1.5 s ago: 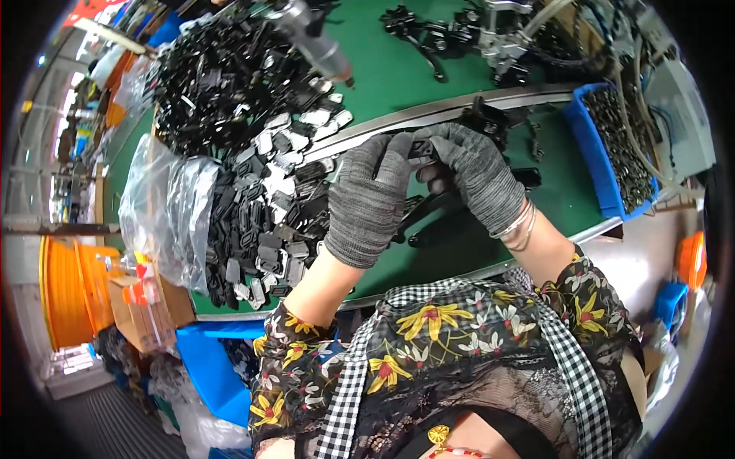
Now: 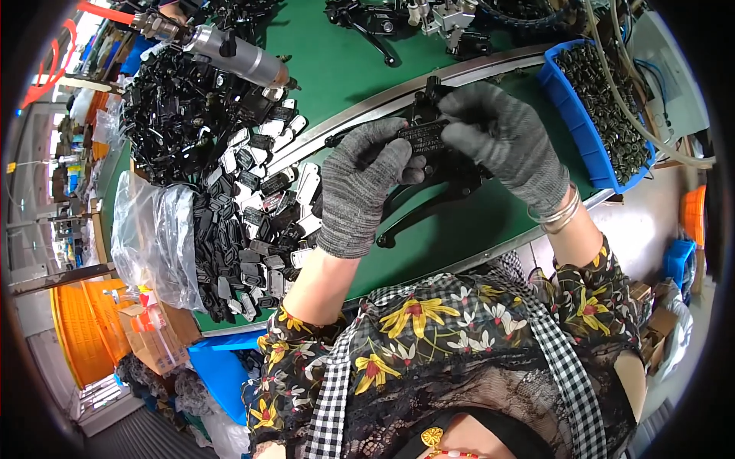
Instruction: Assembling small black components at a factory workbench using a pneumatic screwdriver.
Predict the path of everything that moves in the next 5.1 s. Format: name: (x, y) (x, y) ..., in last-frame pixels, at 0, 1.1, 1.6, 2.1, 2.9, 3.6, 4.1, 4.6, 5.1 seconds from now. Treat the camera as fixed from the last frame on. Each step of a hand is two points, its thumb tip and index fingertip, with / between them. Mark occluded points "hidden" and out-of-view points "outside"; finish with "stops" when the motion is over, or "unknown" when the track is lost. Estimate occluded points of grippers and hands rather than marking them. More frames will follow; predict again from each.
black reservoir cover: (425, 138) (440, 85) hidden hidden (439, 90) stops
black reservoir cover: hidden hidden hidden (244, 229) (401, 141) (433, 190) (441, 123) hidden hidden
left hand: (400, 144)/(400, 126) (427, 93)/(425, 87) (348, 196)/(339, 184) (241, 230)/(228, 223) (398, 157)/(389, 136) (429, 187)/(427, 174) (411, 136)/(408, 122) (418, 139)/(411, 124) (247, 252)/(236, 247)
right hand: (455, 130)/(449, 98) (448, 82)/(456, 72) (340, 147)/(328, 139) (298, 173)/(288, 162) (411, 132)/(405, 130) (450, 207)/(454, 178) (452, 109)/(457, 101) (440, 116)/(442, 101) (332, 198)/(317, 183)

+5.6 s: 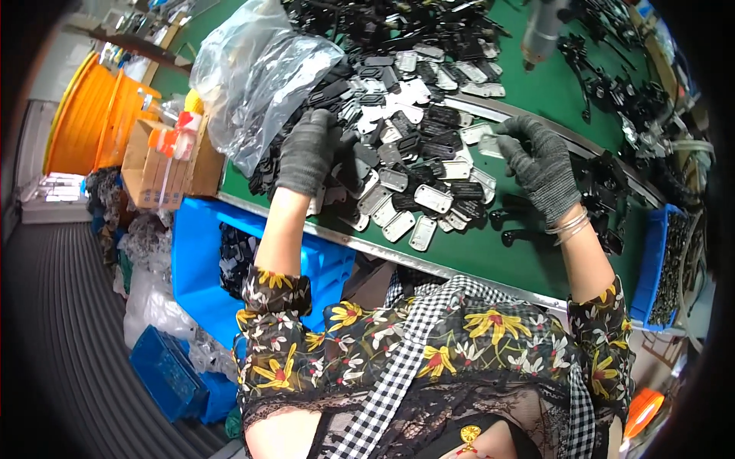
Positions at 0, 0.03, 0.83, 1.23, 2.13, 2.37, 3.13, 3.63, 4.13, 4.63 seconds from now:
gold screw-feeding driver: (652, 135) (652, 135) (652, 135) (652, 135) (652, 135) (652, 135) hidden (695, 126) (669, 202) (669, 200)
black brake lever assembly: (603, 233) (603, 233) (603, 233) (603, 233) (594, 237) (594, 252) (589, 249) (593, 256) (600, 246) (602, 247)
black reservoir cover: (340, 135) (356, 128) (611, 198) (620, 228) (605, 238) (604, 241) (599, 247) (603, 255) (604, 246) (604, 246)
white plate with rubber seal: (491, 146) (498, 151) (606, 202) hidden hidden hidden hidden hidden hidden hidden
left hand: (347, 128)/(345, 116) (362, 126)/(359, 114) (599, 183)/(595, 168) (611, 215)/(609, 202) (589, 251)/(601, 221) (592, 264)/(604, 226) (595, 260)/(601, 229) (597, 263)/(602, 237) (598, 254)/(602, 233) (595, 254)/(600, 231)
right hand: (505, 142)/(505, 133) (509, 143)/(509, 135) (608, 206)/(615, 189) (633, 252)/(635, 233) (615, 241)/(623, 234) (608, 251)/(613, 244) unknown

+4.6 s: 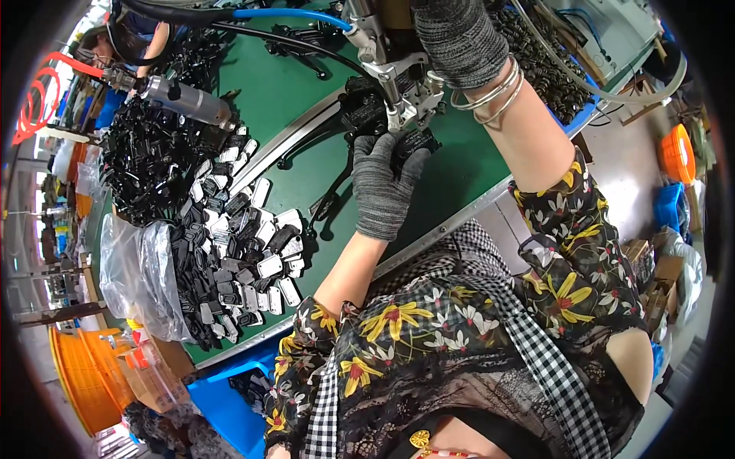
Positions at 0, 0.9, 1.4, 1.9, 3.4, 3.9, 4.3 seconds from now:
gold screw-feeding driver: (397, 32) (384, 53) (376, 72) (371, 72) (334, 33) (329, 29) (311, 54)
black brake lever assembly: (356, 96) (356, 96) (356, 96) (356, 96) (360, 127) (362, 129) (366, 132)
black brake lever assembly: (407, 149) (404, 155) (407, 153) (403, 149) (444, 157) stops
black reservoir cover: (361, 85) hidden hidden hidden (370, 121) (374, 122) (375, 128)
black reservoir cover: (419, 140) (415, 147) (418, 143) (412, 139) hidden (450, 127) (450, 127)
left hand: (423, 155)/(404, 136) (428, 157)/(401, 136) (428, 163)/(405, 137) (424, 152)/(401, 127) (379, 137)/(358, 122) (383, 141)/(358, 124) (389, 146)/(364, 126)
right hand: outside (356, 21)/outside (357, 39)/(324, 9) (347, 40)/(316, 10) outside outside (296, 8)/outside

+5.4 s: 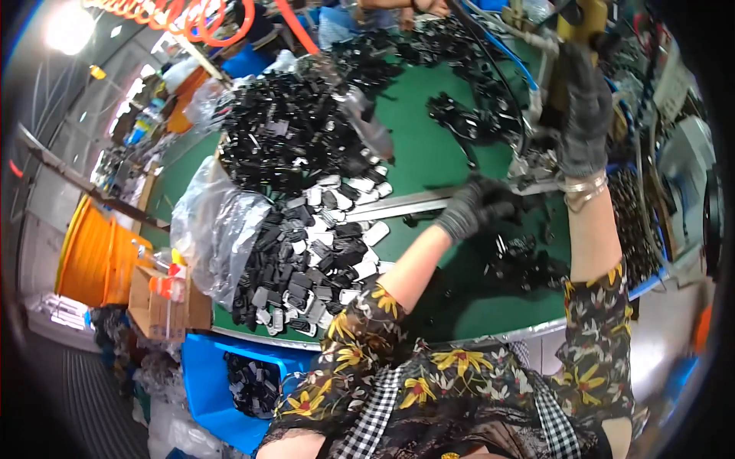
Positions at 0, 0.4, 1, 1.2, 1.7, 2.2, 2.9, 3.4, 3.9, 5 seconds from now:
silver pneumatic screwdriver: (362, 120) (362, 120) (362, 120) (362, 120) (362, 120) (362, 120) (362, 120) (362, 120) (358, 124) (414, 156)
gold screw-feeding driver: (571, 63) (523, 95) (509, 124) (508, 128) (517, 120) (488, 136) (492, 138) (526, 85) (461, 150) (461, 150)
black brake lever assembly: (494, 201) (489, 204) (483, 209) (483, 208) (482, 208) (479, 211) (481, 212) (443, 217) (444, 223) (439, 224)
black reservoir cover: hidden hidden (491, 207) (490, 207) (492, 202) (492, 205) (496, 207) (457, 209) hidden hidden
left hand: (488, 206)/(487, 186) (489, 217)/(484, 200) (492, 221)/(484, 202) (492, 220)/(483, 200) (492, 220)/(485, 198) (492, 225)/(485, 199) (493, 225)/(485, 200) (456, 226)/(447, 204) (452, 233)/(447, 208) (452, 227)/(439, 209)
right hand: (540, 51)/(530, 22) (523, 92)/(529, 56) (550, 132)/(558, 103) (545, 130)/(554, 102) (535, 106)/(541, 80) (512, 99)/(517, 78) (517, 72)/(520, 63) (474, 47)/(483, 26) (349, 155)/(351, 119) (389, 161)/(407, 133)

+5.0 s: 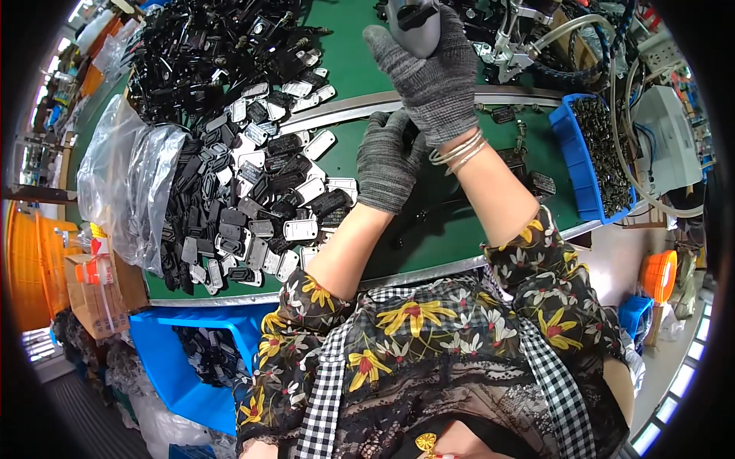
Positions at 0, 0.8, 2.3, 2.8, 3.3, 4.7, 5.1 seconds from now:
silver pneumatic screwdriver: (416, 32) (402, 14) (431, 31) (443, 32) (418, 25) (455, 36) (436, 36)
black brake lever assembly: (411, 132) (417, 180) (417, 119) (420, 120) hidden (418, 120) (416, 117)
left hand: (426, 137)/(411, 116) (428, 31)/(395, 10) (432, 129)/(415, 112) (433, 131)/(416, 113) (411, 92)/(376, 73) (429, 132)/(415, 111) (429, 132)/(414, 109)
right hand: (370, 41)/(394, 13) (375, 45)/(399, 17) (384, 36)/(400, 7) (394, 42)/(412, 9) (392, 34)/(413, 11) (411, 47)/(418, 39) (397, 51)/(408, 25)

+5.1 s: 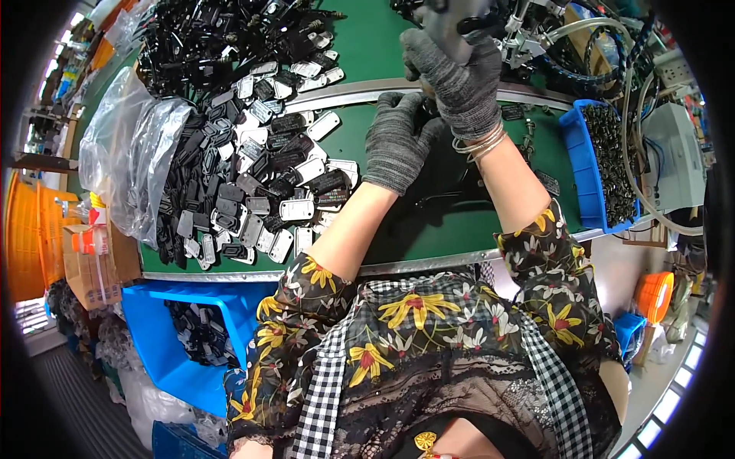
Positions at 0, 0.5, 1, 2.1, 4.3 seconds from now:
silver pneumatic screwdriver: (451, 30) (382, 6) outside stops
black brake lever assembly: (425, 110) (403, 116) (457, 128) (407, 94) (308, 92)
black brake lever assembly: (471, 178) (471, 178) (481, 168) (485, 125) (421, 105)
black brake lever assembly: (473, 197) (473, 197) (465, 199) (432, 161) (374, 149)
black reservoir cover: hidden (415, 105) (464, 116) hidden hidden
black reservoir cover: (548, 182) (539, 191) (532, 198) (538, 193) (485, 165)
left hand: (436, 126)/(423, 102) (405, 163)/(381, 129) (435, 212)/(419, 162) (452, 202)/(463, 167) (421, 191)/(415, 159)
right hand: (409, 41)/(423, 16) (437, 38)/(445, 6) (501, 214)/(514, 175) (604, 173)/(603, 166) (556, 107)/(574, 121)

